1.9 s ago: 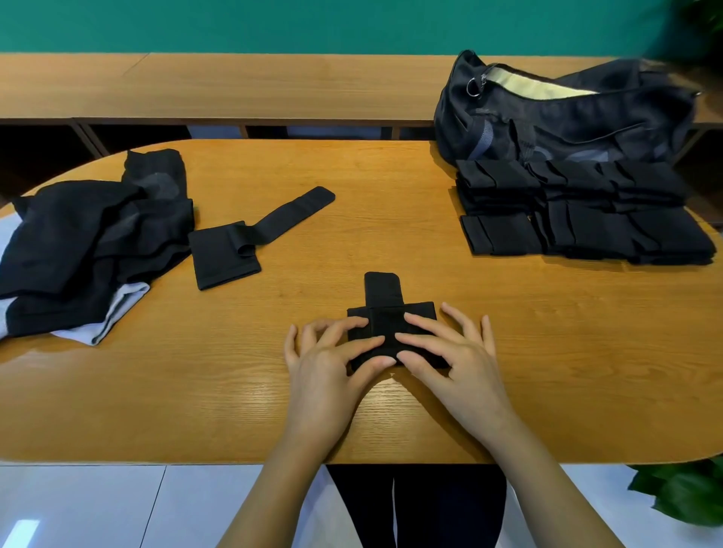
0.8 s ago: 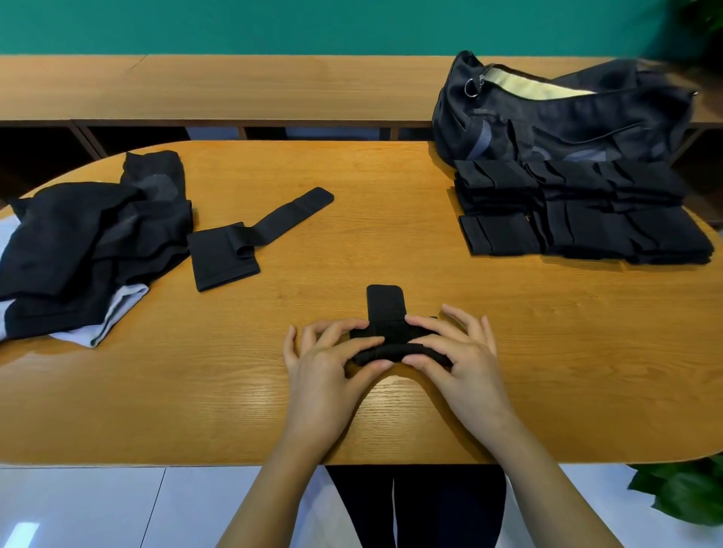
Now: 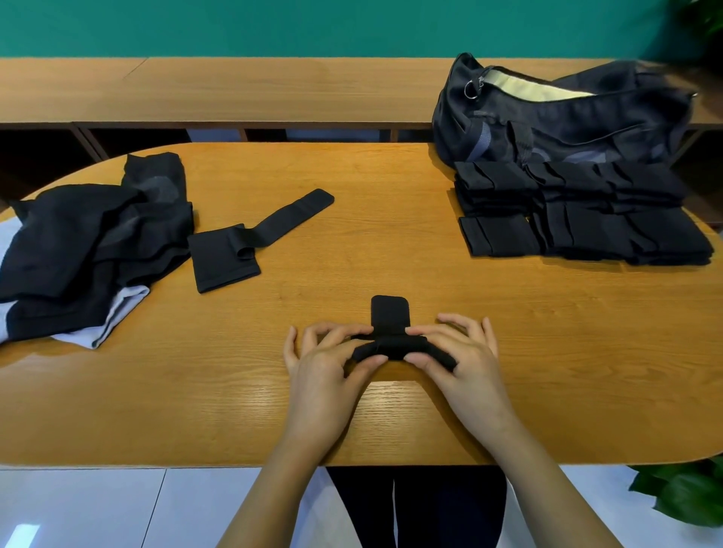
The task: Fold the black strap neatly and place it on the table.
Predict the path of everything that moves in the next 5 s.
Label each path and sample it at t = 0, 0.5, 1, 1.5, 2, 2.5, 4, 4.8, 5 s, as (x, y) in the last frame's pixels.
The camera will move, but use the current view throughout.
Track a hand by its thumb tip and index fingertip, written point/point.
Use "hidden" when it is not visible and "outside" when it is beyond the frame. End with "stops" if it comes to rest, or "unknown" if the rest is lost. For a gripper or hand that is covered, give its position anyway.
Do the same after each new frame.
black wrist strap: (394, 345) (396, 344) (394, 331) (395, 325) (411, 279) (514, 222) (508, 228) stops
black wrist strap: (232, 253) (232, 253) (232, 253) (232, 253) (232, 253) (232, 253) (363, 300) (381, 311) (382, 314)
left hand: (384, 351)/(385, 338) (384, 355)/(386, 336) (370, 341)/(351, 294) (387, 352)/(377, 316) (398, 294)/(381, 275) (371, 279)/(353, 259) (367, 333)/(372, 310) (382, 343)/(383, 320) (380, 342)/(384, 323)
right hand: (408, 353)/(403, 331) (409, 353)/(406, 331) (415, 340)/(433, 284) (421, 337)/(408, 305) (413, 328)/(417, 312) (503, 259)/(510, 247) (370, 269)/(357, 254) (394, 331)/(382, 302) (402, 314)/(387, 282)

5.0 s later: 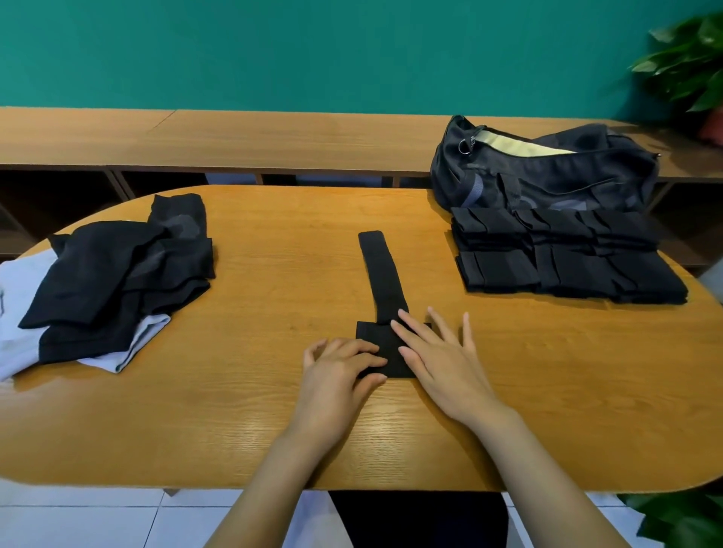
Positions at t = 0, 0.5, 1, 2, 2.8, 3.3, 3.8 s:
left hand: (385, 371)/(389, 353) (384, 370)/(386, 354) (375, 357)/(376, 354) (376, 355)/(376, 347) (371, 353)/(371, 350) (367, 355)/(368, 353) (364, 356)/(360, 341)
right hand: (406, 344)/(392, 315) (408, 349)/(402, 326) (400, 372)/(397, 352) (403, 365)/(409, 348) (408, 361)/(409, 341) (418, 355)/(418, 349) (412, 356)/(433, 325)

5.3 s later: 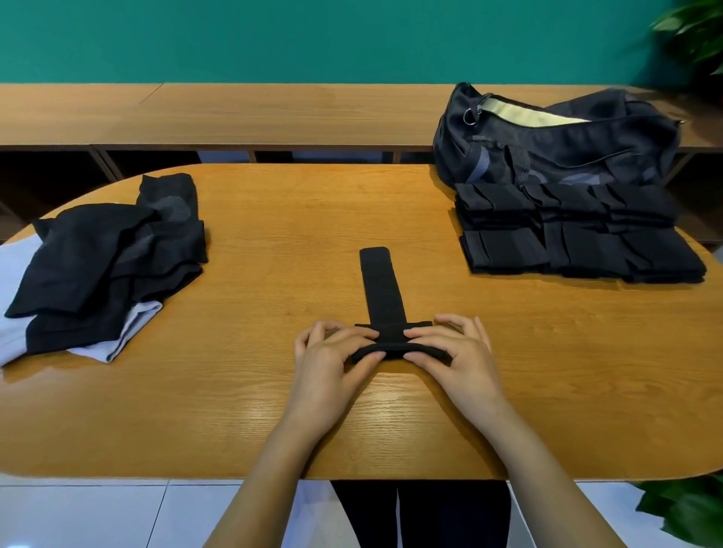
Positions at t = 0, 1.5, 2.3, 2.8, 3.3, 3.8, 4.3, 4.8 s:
left hand: (383, 350)/(384, 339) (378, 348)/(373, 337) (397, 372)/(385, 339) (388, 356)/(386, 343) (384, 354)/(385, 344) (389, 356)/(386, 344) (387, 359)/(385, 339) (378, 348)/(379, 336)
right hand: (405, 351)/(401, 338) (408, 345)/(416, 330) (409, 344)/(393, 335) (407, 353)/(395, 343) (397, 363)/(396, 334) (402, 357)/(397, 341) (404, 354)/(400, 335) (412, 343)/(418, 318)

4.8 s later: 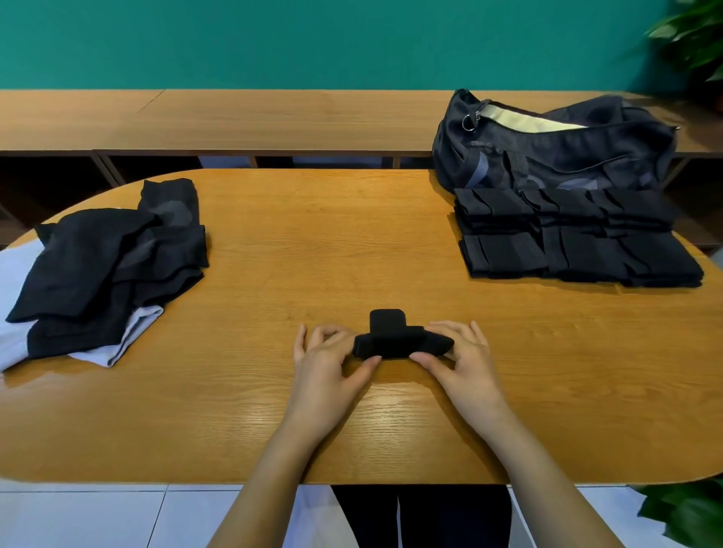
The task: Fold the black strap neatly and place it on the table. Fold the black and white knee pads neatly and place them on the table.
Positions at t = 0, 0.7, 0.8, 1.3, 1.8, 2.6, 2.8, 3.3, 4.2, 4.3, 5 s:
black wrist strap: (396, 341) (399, 336) (399, 334) (397, 311) (511, 238) (515, 246) stops
black knee pad with gray ring: (158, 251) (158, 251) (158, 251) (158, 251) (158, 251) (158, 251) (158, 251) (254, 238) (334, 271) (333, 272) (386, 258)
black knee pad with gray ring: (172, 207) (172, 207) (172, 207) (172, 207) (172, 207) (172, 207) (172, 207) (250, 196) (319, 228) stops
pile of black and white knee pads: (75, 280) (75, 280) (75, 280) (75, 280) (75, 280) (75, 280) (75, 280) (179, 258) (228, 261) (227, 260) (218, 265)
left hand: (379, 352)/(380, 340) (380, 362)/(381, 331) (379, 362)/(381, 329) (374, 334)/(376, 313) (369, 325)/(348, 290) (223, 291)/(217, 264) (113, 268)/(84, 241) (233, 267)/(202, 234) (262, 283)/(238, 240) (263, 278)/(248, 232) (315, 264)/(308, 229)
right hand: (413, 347)/(418, 322) (427, 335)/(416, 312) (428, 335)/(421, 310) (393, 369)/(396, 349) (504, 271)/(512, 251) (311, 278)/(316, 248) (206, 285)/(212, 249) (256, 277)/(258, 256) (401, 271)/(413, 278) (385, 274)/(401, 270) (388, 213)/(381, 218)

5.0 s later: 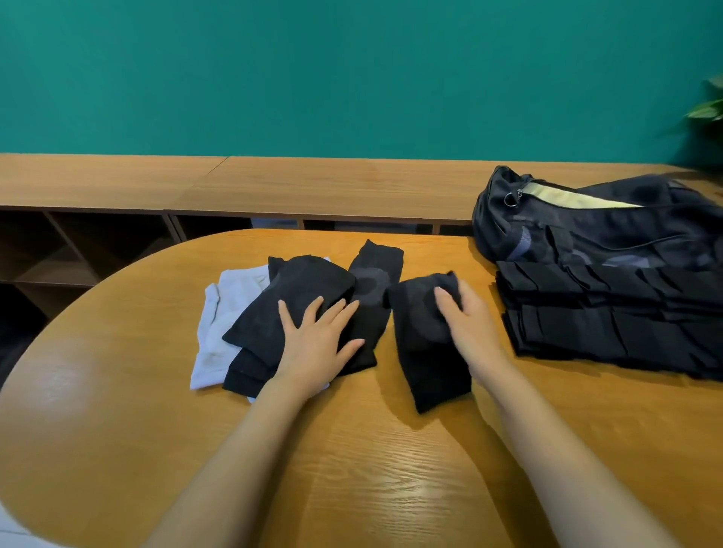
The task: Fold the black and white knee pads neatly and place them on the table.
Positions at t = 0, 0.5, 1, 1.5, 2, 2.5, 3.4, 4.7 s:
black knee pad with gray ring: (430, 333) (447, 380) (444, 416) (449, 412) (445, 413) (446, 409) (464, 435) (463, 423)
left hand: (358, 333)/(353, 297) (441, 418)/(441, 384) (400, 457)/(419, 443) (416, 444)/(409, 447) (413, 450)/(432, 434) (423, 447)/(424, 428) (450, 445)/(444, 417) (433, 426)/(435, 394)
right hand: (434, 290)/(427, 293) (455, 407)/(466, 357) (498, 480)/(470, 456) (481, 445)/(491, 436) (485, 461)/(454, 432) (468, 461)/(461, 412) (487, 440)/(471, 419) (446, 441)/(444, 384)

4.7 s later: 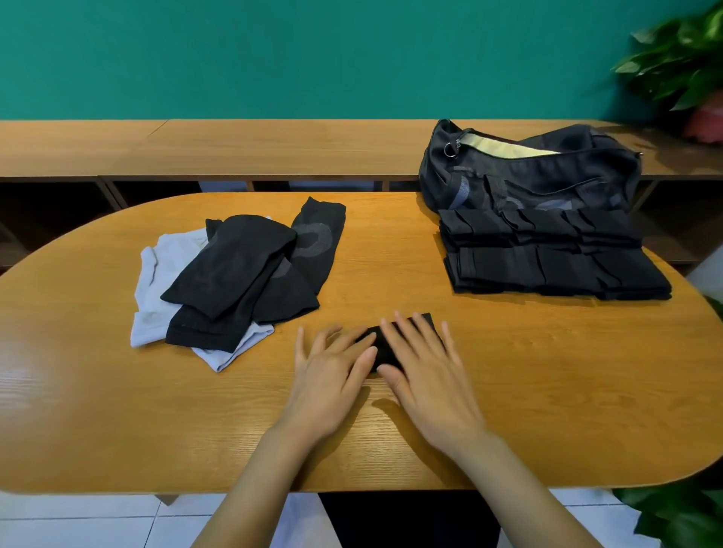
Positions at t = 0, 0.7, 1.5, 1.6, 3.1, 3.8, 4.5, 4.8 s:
black knee pad with gray ring: (395, 342) (648, 336) (643, 315) stops
black knee pad with gray ring: (311, 250) (311, 250) (311, 250) (311, 250) (384, 333) (385, 342) stops
left hand: (370, 349)/(377, 327) (453, 337)/(448, 321) (367, 327)/(368, 308) (328, 325)/(334, 308) (379, 408)/(373, 368) (359, 369)/(348, 348) (371, 380)/(375, 359) (368, 370)/(367, 348)
right hand: (381, 359)/(383, 315) (600, 336)/(617, 324) (415, 321)/(417, 288) (367, 328)/(368, 296) (422, 390)/(412, 375) (413, 374)/(433, 361) (408, 391)/(401, 354) (417, 383)/(410, 356)

